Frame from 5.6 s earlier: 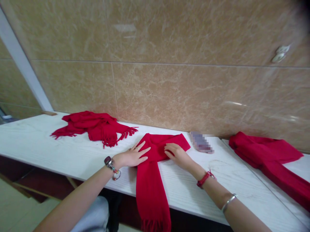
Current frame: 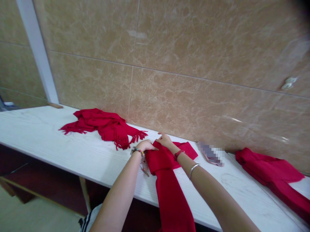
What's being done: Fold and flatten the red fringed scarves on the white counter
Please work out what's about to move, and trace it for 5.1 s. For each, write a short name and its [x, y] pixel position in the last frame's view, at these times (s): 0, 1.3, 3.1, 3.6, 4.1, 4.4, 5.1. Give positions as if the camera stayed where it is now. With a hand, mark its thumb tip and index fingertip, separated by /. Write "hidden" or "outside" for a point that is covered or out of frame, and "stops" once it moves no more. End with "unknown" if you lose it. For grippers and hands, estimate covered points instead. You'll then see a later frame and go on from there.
red fringed scarf: [166, 168] [164, 170] [163, 164] [164, 163] [191, 164] [258, 164] [276, 169]
right hand: [157, 140]/[158, 134] [180, 165]/[172, 162] [189, 152]/[192, 144] [194, 153]/[191, 150] [238, 156]/[232, 149] outside outside

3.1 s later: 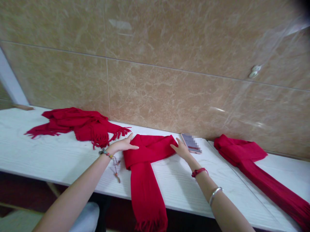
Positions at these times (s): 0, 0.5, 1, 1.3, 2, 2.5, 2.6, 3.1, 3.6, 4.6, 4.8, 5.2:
red fringed scarf: [145, 160] [144, 159] [165, 156] [216, 148] [239, 153] [235, 158] [234, 159] [238, 161] [247, 169] [249, 168] [247, 165] [239, 150]
left hand: [138, 149]/[134, 133] [136, 152]/[137, 136] [156, 149]/[157, 140] [214, 140]/[211, 132] [238, 138]/[236, 132] [229, 142]/[225, 137] [229, 142]/[225, 135] [228, 143]/[220, 134] [243, 169]/[229, 158] [247, 175]/[253, 164] [235, 160]/[239, 147] [221, 142]/[220, 134]
right hand: [171, 145]/[174, 137] [173, 145]/[171, 143] [208, 144]/[204, 138] [281, 128]/[273, 122] [286, 132]/[287, 131] [260, 141]/[258, 139] [258, 143]/[257, 142] [262, 156]/[261, 153] [271, 177]/[270, 178] outside/[299, 186] [298, 181]/[283, 173] [236, 151]/[230, 148]

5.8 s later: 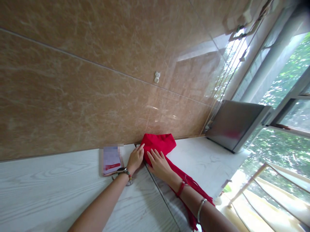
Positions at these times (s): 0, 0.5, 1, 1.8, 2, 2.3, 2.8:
red fringed scarf: [161, 152] [160, 154] [160, 158] [162, 153] [164, 164] stops
left hand: [141, 149]/[144, 144] [141, 149]/[143, 145] [148, 156]/[151, 149] [145, 155]/[147, 146] [142, 164]/[143, 153] [101, 196]/[107, 176] outside
right hand: [148, 166]/[146, 153] [151, 166]/[148, 159] unknown

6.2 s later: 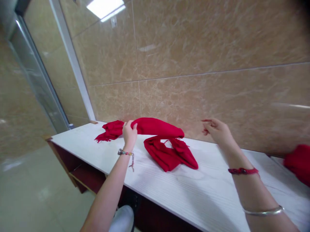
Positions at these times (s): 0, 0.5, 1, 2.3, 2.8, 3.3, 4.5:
red fringed scarf: [165, 142] [166, 153] [180, 150] [178, 155] [179, 155] [180, 160] [181, 166]
left hand: [136, 125]/[136, 122] [165, 151]/[165, 141] [135, 136]/[134, 128] [170, 155]/[171, 150] [156, 149]/[160, 149] [162, 146]/[161, 139] [178, 152]/[176, 151]
right hand: [201, 126]/[198, 123] [184, 159]/[181, 155] [242, 139]/[241, 134] [202, 157]/[199, 151] [217, 146]/[215, 143] [224, 155]/[215, 150] [181, 155]/[180, 158]

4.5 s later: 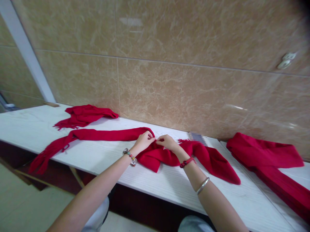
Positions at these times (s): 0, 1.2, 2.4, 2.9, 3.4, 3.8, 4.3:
red fringed scarf: [156, 152] [164, 148] [163, 149] [163, 142] [185, 146] [181, 149] [186, 144]
left hand: [154, 139]/[153, 139] [159, 135]/[158, 136] [156, 141]/[159, 140] [151, 131]/[153, 130] unknown
right hand: [157, 143]/[156, 145] [162, 138]/[161, 140] [158, 140]/[159, 143] [171, 133]/[170, 133] [208, 130]/[209, 130] [191, 137]/[182, 131] [190, 128]/[186, 128]

